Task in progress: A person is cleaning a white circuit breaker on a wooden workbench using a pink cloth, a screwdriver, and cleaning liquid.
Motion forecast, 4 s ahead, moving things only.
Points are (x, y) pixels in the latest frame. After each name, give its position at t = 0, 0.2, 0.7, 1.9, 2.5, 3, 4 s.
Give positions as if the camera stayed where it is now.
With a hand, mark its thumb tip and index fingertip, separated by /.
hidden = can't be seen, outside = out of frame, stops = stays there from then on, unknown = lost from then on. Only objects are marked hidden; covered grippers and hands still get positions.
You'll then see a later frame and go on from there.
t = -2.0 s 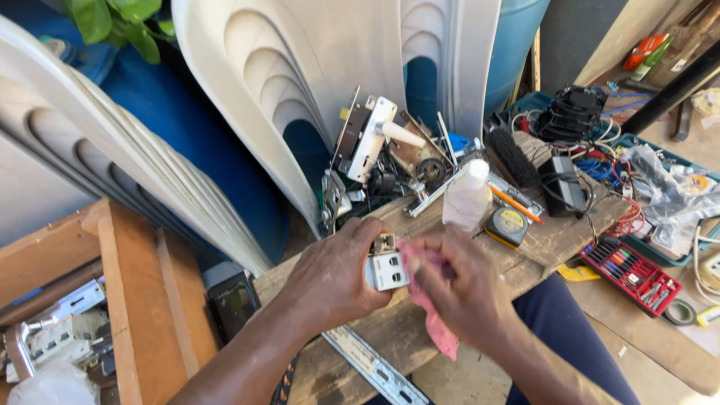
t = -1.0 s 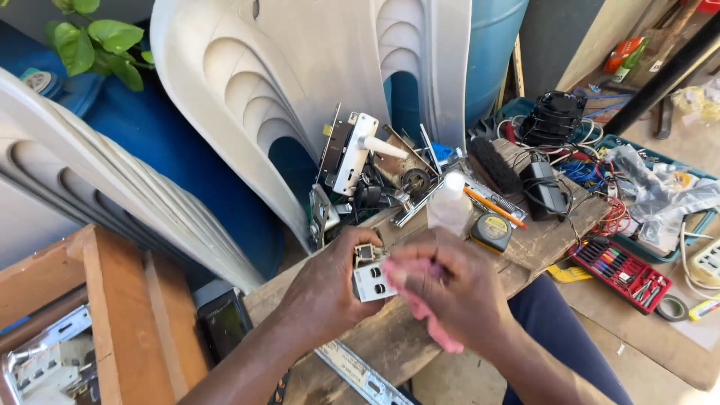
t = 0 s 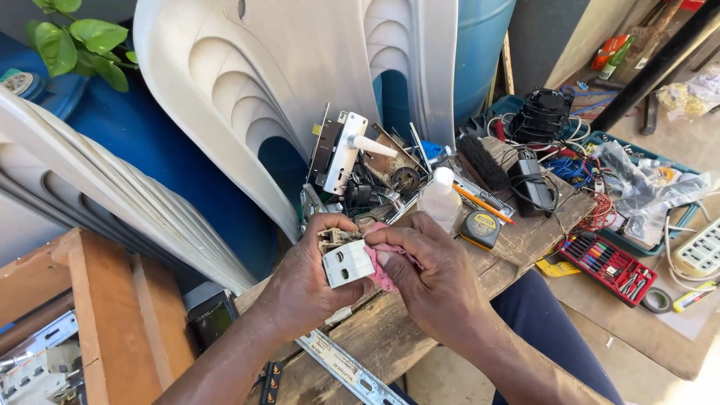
white circuit breaker with black wire and brass terminal: (348, 262) (350, 265) (353, 262) (359, 256) (386, 264) (375, 275) (370, 278)
pink cloth: (385, 266) (382, 265) (387, 283) (396, 287) (411, 290) (410, 300) (404, 301)
left hand: (373, 283)/(353, 231) (376, 289)/(357, 234) (369, 288)/(350, 240) (372, 282)/(344, 214) (396, 303)/(352, 215) (381, 295)/(360, 234) (378, 302)/(359, 235)
right hand: (381, 254)/(369, 237) (385, 271)/(375, 243) (379, 261)/(374, 245) (384, 262)/(386, 240) (422, 250)/(411, 235) (409, 283)/(395, 251) (383, 261)/(373, 238)

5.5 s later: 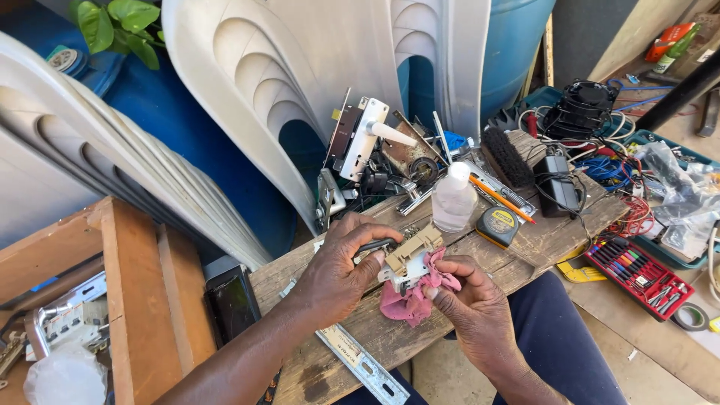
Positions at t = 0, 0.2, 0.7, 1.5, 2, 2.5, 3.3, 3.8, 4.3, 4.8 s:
white circuit breaker with black wire and brass terminal: (409, 267) (405, 263) (396, 257) (372, 268) (367, 284) (357, 284) (359, 278) (356, 279) (345, 281) (348, 283)
pink cloth: (413, 296) (409, 296) (410, 293) (403, 294) (409, 292) (412, 293) (402, 293) (386, 288) (381, 290) (371, 308)
left hand: (382, 252)/(403, 237) (377, 248)/(400, 233) (381, 257)/(391, 224) (368, 228)/(374, 227) (370, 230)/(368, 224) (357, 215)/(368, 218) (351, 217)/(362, 233) (350, 216)/(360, 238) (343, 211)/(353, 236) (350, 218)/(351, 236)
right hand: (432, 291)/(436, 265) (427, 289)/(431, 262) (427, 283)/(428, 253) (405, 281)/(396, 261) (399, 274)/(402, 257) (402, 258)/(394, 245) (406, 295)/(384, 269) (400, 296)/(387, 269) (374, 313)/(378, 270) (377, 294)/(360, 262)

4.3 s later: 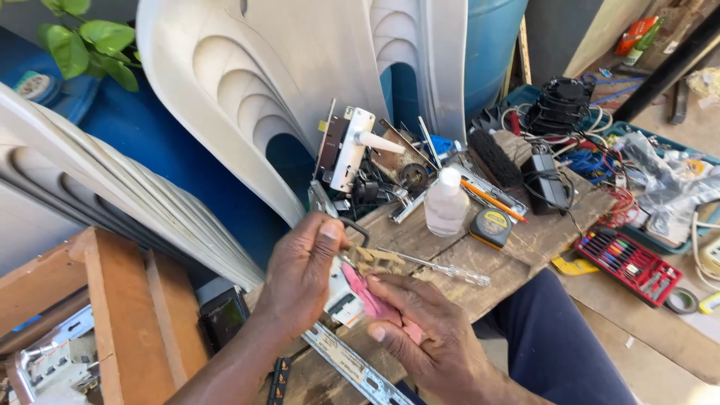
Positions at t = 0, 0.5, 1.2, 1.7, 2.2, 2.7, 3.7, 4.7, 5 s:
white circuit breaker with black wire and brass terminal: (343, 297) (346, 298) (341, 293) (351, 290) (345, 279) (340, 273) (345, 271) stops
pink cloth: (380, 304) (372, 323) (382, 298) (381, 299) (352, 295) (397, 317) (377, 310) (381, 301) (384, 306)
left hand: (336, 226)/(347, 249) (344, 232)/(346, 250) (332, 226)/(344, 248) (334, 225)/(346, 245) (318, 225)/(332, 228) (309, 218)/(327, 236) (309, 216)/(327, 232) (314, 220)/(330, 239) (312, 219)/(330, 238)
right hand: (375, 328)/(375, 283) (376, 309)/(357, 277) (378, 313)/(369, 286) (384, 308)/(375, 284) (351, 328)/(340, 307) (408, 295)/(407, 276) (372, 302)/(375, 290) (367, 284)/(369, 266) (368, 294)/(371, 263)

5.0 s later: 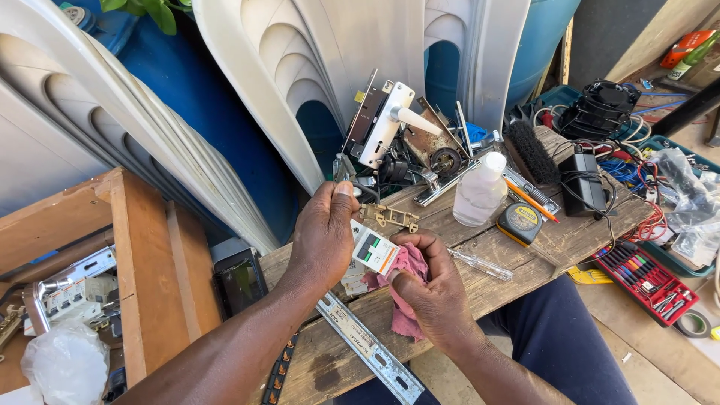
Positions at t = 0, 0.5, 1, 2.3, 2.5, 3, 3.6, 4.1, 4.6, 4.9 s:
white circuit breaker with black wire and brass terminal: (372, 249) (378, 250) (376, 254) (370, 272) (379, 272) (393, 263) (421, 252) (412, 250) (403, 252) (404, 251)
pink cloth: (406, 287) (418, 287) (406, 291) (383, 277) (416, 289) (426, 268) (457, 275) (443, 274) (443, 267) (422, 250)
left hand: (345, 188)/(359, 211) (352, 193)/(365, 213) (351, 192)/(362, 214) (381, 208)/(354, 239) (389, 213)/(357, 242) (393, 201)/(393, 234) (426, 269)/(417, 233) (429, 266)/(415, 229) (418, 272)/(410, 237) (406, 267)/(413, 235)
right hand: (392, 272)/(397, 241) (431, 251)/(415, 246) (402, 277)/(404, 268) (385, 282)/(383, 262) (411, 267)/(407, 253) (402, 263)/(407, 226) (461, 244)/(464, 224) (445, 245)/(439, 239) (428, 264)/(420, 244) (420, 272)/(408, 252)

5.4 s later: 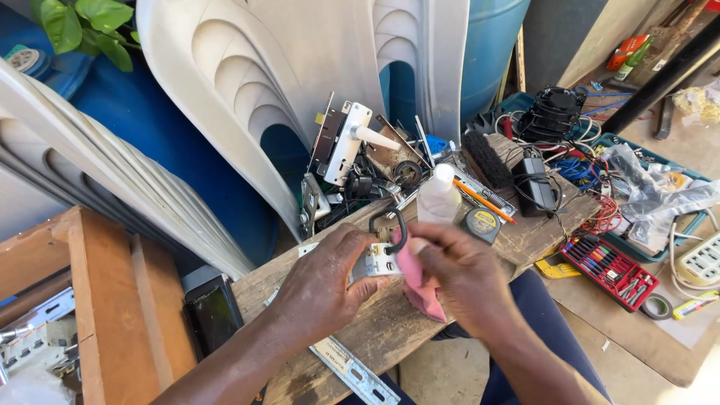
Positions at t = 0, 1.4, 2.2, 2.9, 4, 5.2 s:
white circuit breaker with black wire and brass terminal: (377, 261) (367, 265) (367, 311) (333, 327) (330, 332) (328, 339)
pink cloth: (417, 281) (407, 287) (410, 303) (367, 335) (356, 358) (331, 331)
left hand: (388, 282)/(381, 242) (374, 266)/(361, 237) (369, 363)/(352, 260) (364, 366)/(326, 277) (346, 388)/(329, 294) (347, 351)/(326, 300)
right hand: (411, 247)/(395, 238) (395, 293)/(398, 270) (407, 295)/(388, 271) (361, 313)/(344, 296) (365, 360)/(360, 360) (321, 338)/(311, 326)

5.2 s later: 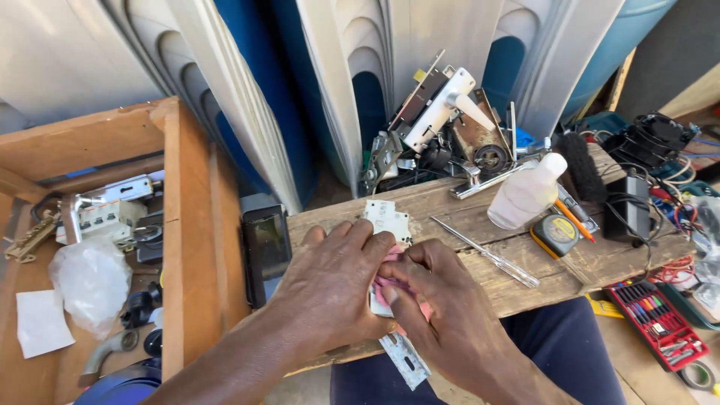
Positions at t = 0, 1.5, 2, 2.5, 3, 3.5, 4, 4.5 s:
white circuit breaker with black wire and brass terminal: (381, 295) (380, 280) (377, 277) (374, 283) (373, 282) (373, 311) (366, 311) (364, 299)
pink cloth: (397, 287) (408, 299) (410, 301) (398, 285) (397, 279) (395, 297) (383, 296) (387, 273)
left hand: (399, 312)/(388, 258) (391, 310)/(394, 232) (393, 308)/(392, 225) (391, 302)/(379, 241) (384, 310)/(379, 210) (376, 345)/(390, 255) (372, 343)/(381, 258) (369, 327)/(387, 239)
right hand: (387, 290)/(376, 277) (389, 269)/(409, 263) (391, 265)/(410, 258) (382, 284)/(390, 274) (378, 273)/(391, 267) (391, 310)/(398, 303) (377, 304)/(387, 298) (368, 282)/(377, 272)

